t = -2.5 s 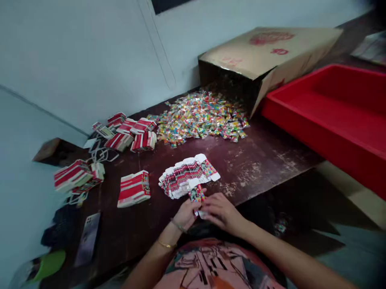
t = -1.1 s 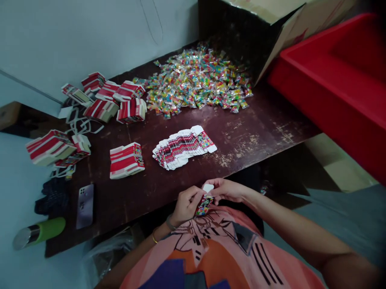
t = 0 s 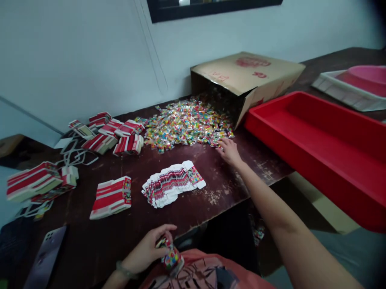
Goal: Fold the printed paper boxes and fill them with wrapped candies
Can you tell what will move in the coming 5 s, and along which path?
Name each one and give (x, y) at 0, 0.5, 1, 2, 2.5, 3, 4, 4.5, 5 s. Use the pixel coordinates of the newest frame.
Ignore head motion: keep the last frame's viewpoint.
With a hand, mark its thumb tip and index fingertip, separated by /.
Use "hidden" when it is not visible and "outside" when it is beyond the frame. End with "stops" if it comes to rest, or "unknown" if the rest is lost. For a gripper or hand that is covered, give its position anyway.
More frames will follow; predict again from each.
colorful printed paper box: (171, 256) (177, 212) (191, 225) (186, 228) (184, 232) (190, 227) hidden hidden hidden
colorful printed paper box: (194, 175) (194, 175) (194, 175) (194, 175) (194, 175) (194, 175) (186, 190) (186, 232) (190, 248)
wrapped candy: (220, 147) (209, 198) (194, 208) hidden hidden hidden hidden hidden hidden
left hand: (171, 253)/(176, 235) (178, 210)/(179, 205) (197, 231)/(195, 217) (186, 216)/(195, 216) (190, 224)/(193, 220) (197, 228)/(198, 216) (181, 210)/(190, 205) (195, 233)/(196, 220) (199, 243)/(205, 243)
right hand: (215, 149)/(214, 145) (210, 226)/(204, 208) (196, 206)/(191, 197) (186, 218)/(184, 219) (190, 223)/(182, 215) (196, 218)/(189, 216) (198, 202)/(193, 199) (185, 228)/(187, 226) (190, 233)/(195, 241)

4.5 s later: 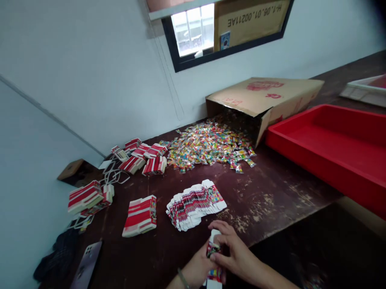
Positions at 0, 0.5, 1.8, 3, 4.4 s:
colorful printed paper box: (215, 258) (221, 278) (220, 285) (198, 247) (212, 244)
left hand: (225, 262)/(224, 247) (231, 274)/(238, 277) (217, 263)/(226, 255) (201, 244)/(205, 238) (213, 237)/(222, 231)
right hand: (214, 254)/(216, 252) (219, 260)/(226, 271) (215, 261)/(212, 263) (244, 260)/(231, 248) (217, 233)/(210, 229)

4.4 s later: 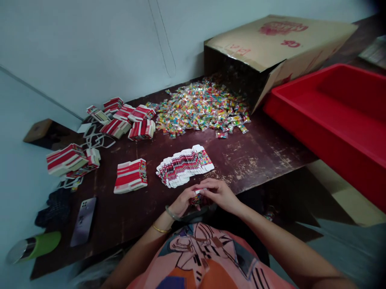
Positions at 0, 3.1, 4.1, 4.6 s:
colorful printed paper box: (203, 158) (196, 218) (181, 228) (190, 193)
wrapped candy: (243, 128) (243, 128) (237, 130) (219, 185)
right hand: (202, 190)/(195, 187) (194, 220)/(191, 217) (231, 135)/(232, 129) (219, 206)/(215, 193)

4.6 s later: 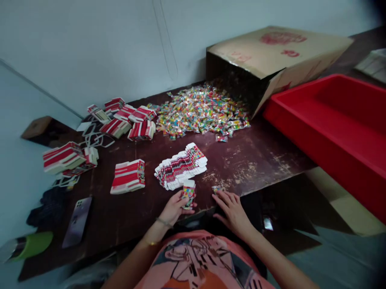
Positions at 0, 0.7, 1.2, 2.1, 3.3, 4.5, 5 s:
colorful printed paper box: (188, 197) (193, 204) (195, 206) (214, 212) hidden hidden hidden
colorful printed paper box: (197, 154) (197, 154) (197, 154) (197, 154) (188, 193) (202, 228) (198, 234)
left hand: (190, 200)/(190, 194) (191, 195)/(201, 199) (197, 195)/(204, 194) (213, 212)/(217, 204) (195, 195)/(197, 189) (199, 222)/(201, 216) (198, 219)/(202, 206)
right hand: (217, 211)/(214, 198) (203, 194)/(199, 190) (199, 196)/(193, 194) (223, 202)/(216, 198) (195, 196)/(189, 188) (206, 212)/(203, 212) (197, 213)/(198, 223)

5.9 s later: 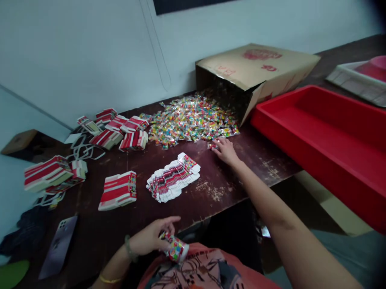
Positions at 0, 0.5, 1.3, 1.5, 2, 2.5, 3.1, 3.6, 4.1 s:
colorful printed paper box: (175, 248) (177, 206) (186, 219) (185, 218) (191, 218) hidden hidden hidden hidden
colorful printed paper box: (189, 163) (189, 163) (189, 163) (189, 163) (189, 163) (189, 163) (186, 163) (175, 197) (181, 213)
wrapped candy: (213, 146) (204, 221) hidden hidden hidden hidden hidden hidden hidden
left hand: (174, 252)/(182, 224) (183, 207)/(182, 201) (188, 210)/(194, 210) (189, 210)/(195, 206) (195, 214)/(200, 204) (197, 214)/(200, 209) (191, 213)/(195, 209) (177, 211)/(181, 204) unknown
right hand: (209, 154)/(208, 149) (207, 229)/(199, 220) (188, 213)/(188, 208) (188, 212)/(184, 214) (198, 210)/(191, 204) (210, 176)/(206, 173) (189, 169)/(186, 165) (180, 210)/(176, 204) (177, 219)/(179, 208)

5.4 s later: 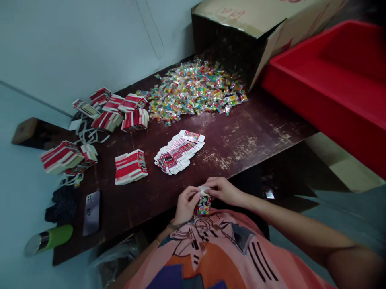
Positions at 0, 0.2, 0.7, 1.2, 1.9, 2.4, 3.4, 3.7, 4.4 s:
colorful printed paper box: (204, 203) (201, 203) (199, 204) (197, 205) (177, 186) (191, 180) (191, 183) (217, 176) hidden
left hand: (202, 195)/(201, 193) (198, 192)/(195, 192) (194, 198)/(197, 183) (195, 198)/(197, 183) (183, 190)/(183, 184) (200, 185)/(198, 175) (196, 183)/(199, 174) (203, 181)/(207, 173) (194, 179)/(198, 176)
right hand: (205, 194)/(201, 194) (202, 191)/(195, 191) (199, 193)/(194, 193) (204, 174)/(200, 174) (214, 188)/(208, 178) (194, 171)/(192, 171) (197, 177)/(190, 174) (228, 168)/(221, 163) (196, 138)/(192, 138)

